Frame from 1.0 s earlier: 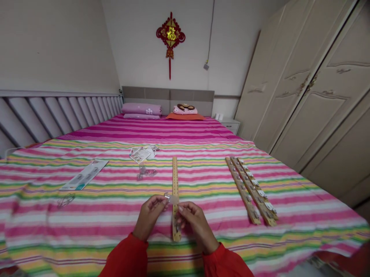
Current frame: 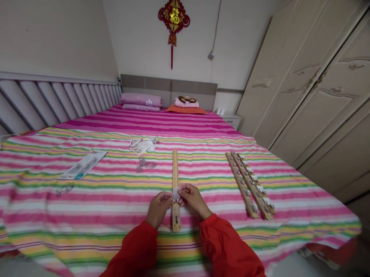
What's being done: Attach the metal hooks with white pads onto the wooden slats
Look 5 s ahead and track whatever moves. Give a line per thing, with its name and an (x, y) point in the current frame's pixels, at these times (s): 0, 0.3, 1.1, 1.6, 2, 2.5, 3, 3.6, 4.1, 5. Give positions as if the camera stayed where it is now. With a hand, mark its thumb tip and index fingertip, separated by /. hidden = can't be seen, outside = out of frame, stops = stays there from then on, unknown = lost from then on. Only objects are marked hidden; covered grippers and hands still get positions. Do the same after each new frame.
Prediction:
right hand: (177, 190)/(179, 191) (178, 190)/(179, 193) (177, 191)/(179, 193) (177, 190)/(181, 192) (180, 190)/(181, 192) (175, 201)/(179, 189) (177, 203)/(178, 188) (173, 203)/(176, 187) (171, 202)/(175, 186) (176, 203)/(176, 188)

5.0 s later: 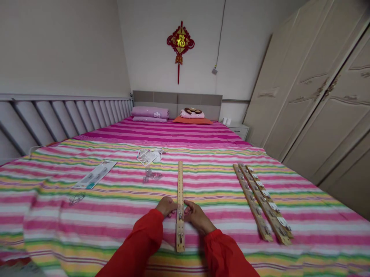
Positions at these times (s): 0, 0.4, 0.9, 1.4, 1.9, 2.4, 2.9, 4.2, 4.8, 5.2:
metal hook with clear adhesive pad: hidden hidden hidden (145, 179) (143, 179) (180, 194) (182, 190) (180, 195) stops
left hand: (183, 204)/(175, 209) (165, 188)/(163, 188) (148, 181)/(141, 182) (146, 180)/(142, 179) (145, 178)/(141, 181) (178, 196)/(176, 197) (179, 196)/(180, 196) (180, 196)/(177, 196) (181, 193)/(175, 195) (181, 192)/(175, 193)
right hand: (181, 217)/(180, 201) (184, 216)/(183, 201) (186, 216)/(184, 201) (187, 216)/(184, 201) (187, 216)/(184, 201) (187, 195)/(186, 200) (185, 189)/(187, 193) (182, 193)/(184, 197) stops

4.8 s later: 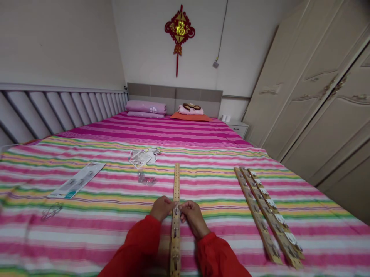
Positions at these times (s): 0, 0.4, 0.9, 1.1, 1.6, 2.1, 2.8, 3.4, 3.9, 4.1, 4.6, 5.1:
metal hook with clear adhesive pad: hidden hidden hidden hidden hidden hidden (153, 181) (157, 189) (165, 197) (172, 201) (178, 196) (178, 190)
left hand: (178, 203)/(171, 205) (177, 201)/(170, 202) (177, 201)/(170, 201) (176, 202)/(170, 201) (177, 202)/(171, 201) (176, 201)/(171, 201) (155, 182)/(156, 181) (158, 189)/(156, 189) (167, 200)/(164, 196) (170, 204)/(169, 199) (178, 202)/(179, 201) (180, 188)/(177, 189)
right hand: (179, 206)/(182, 208) (179, 206)/(182, 208) (178, 212)/(181, 208) (176, 213)/(182, 208) (177, 212)/(182, 208) (179, 214)/(181, 208) (181, 205)/(183, 209) (182, 204)/(184, 208) (179, 206)/(179, 205) (176, 209)/(181, 198) (181, 203)/(179, 206) (182, 192)/(182, 199)

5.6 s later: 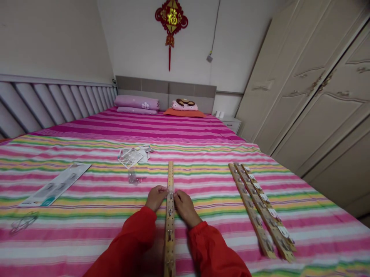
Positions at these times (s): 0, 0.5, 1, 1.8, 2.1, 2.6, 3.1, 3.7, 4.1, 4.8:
metal hook with clear adhesive pad: (171, 195) (171, 195) (170, 195) (171, 202) (171, 206) stops
metal hook with clear adhesive pad: hidden hidden hidden hidden hidden (132, 180) (134, 188) (168, 200) (170, 203) (168, 203)
left hand: (170, 190)/(168, 192) (170, 191)/(166, 192) (172, 188)/(165, 194) (174, 193)/(166, 202) (170, 193)/(163, 202) (136, 181)/(133, 190) (138, 189)/(136, 192) (165, 205)/(164, 202) (169, 209)/(171, 201) (166, 200)/(166, 198)
right hand: (175, 192)/(177, 200) (174, 193)/(175, 200) (174, 196)/(176, 200) (172, 203)/(174, 206) (172, 206)/(173, 208) (175, 201)/(173, 207) unknown

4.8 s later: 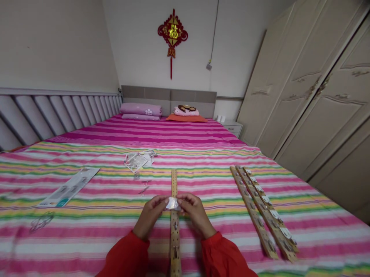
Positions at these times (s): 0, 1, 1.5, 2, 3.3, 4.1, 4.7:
metal hook with clear adhesive pad: (172, 203) (174, 200) (175, 199) (175, 194) (176, 189) (175, 192) (174, 193)
left hand: (171, 200)/(171, 199) (173, 199)/(173, 196) (174, 195)/(173, 203) (174, 191)/(175, 192) (175, 185)/(173, 185) (175, 186)/(172, 188) (174, 187)/(171, 188)
right hand: (178, 199)/(177, 198) (178, 202)/(177, 192) (178, 193)/(178, 195) (177, 191)/(178, 188) (178, 190)/(178, 192) (178, 192)/(178, 193) (177, 194)/(177, 189)

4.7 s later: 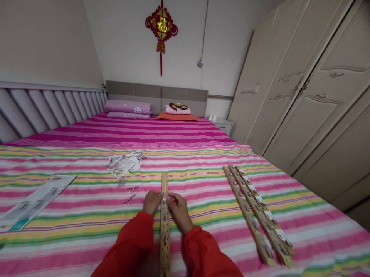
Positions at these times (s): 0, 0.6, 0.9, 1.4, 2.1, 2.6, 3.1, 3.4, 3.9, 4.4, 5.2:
metal hook with clear adhesive pad: (129, 199) (129, 199) (129, 199) (127, 199) (145, 193) (165, 193) (166, 185) (165, 183) (165, 184) (165, 186) (164, 187)
left hand: (164, 193)/(161, 194) (166, 192)/(160, 193) (163, 191)/(158, 198) (122, 205)/(123, 202) (148, 200)/(146, 197) (166, 202)/(165, 203) (165, 185)/(163, 183) (164, 185)/(162, 183) (163, 186)/(162, 186) (164, 187)/(162, 186) (165, 187)/(168, 183)
right hand: (168, 201)/(167, 195) (168, 202)/(168, 197) (167, 202)/(168, 199) (171, 198)/(170, 199) (175, 197)/(174, 198) (166, 196)/(166, 199) (166, 187)/(169, 187) (167, 184)/(168, 184) (167, 187)/(166, 185) (167, 188)/(166, 186) (167, 188)/(162, 182)

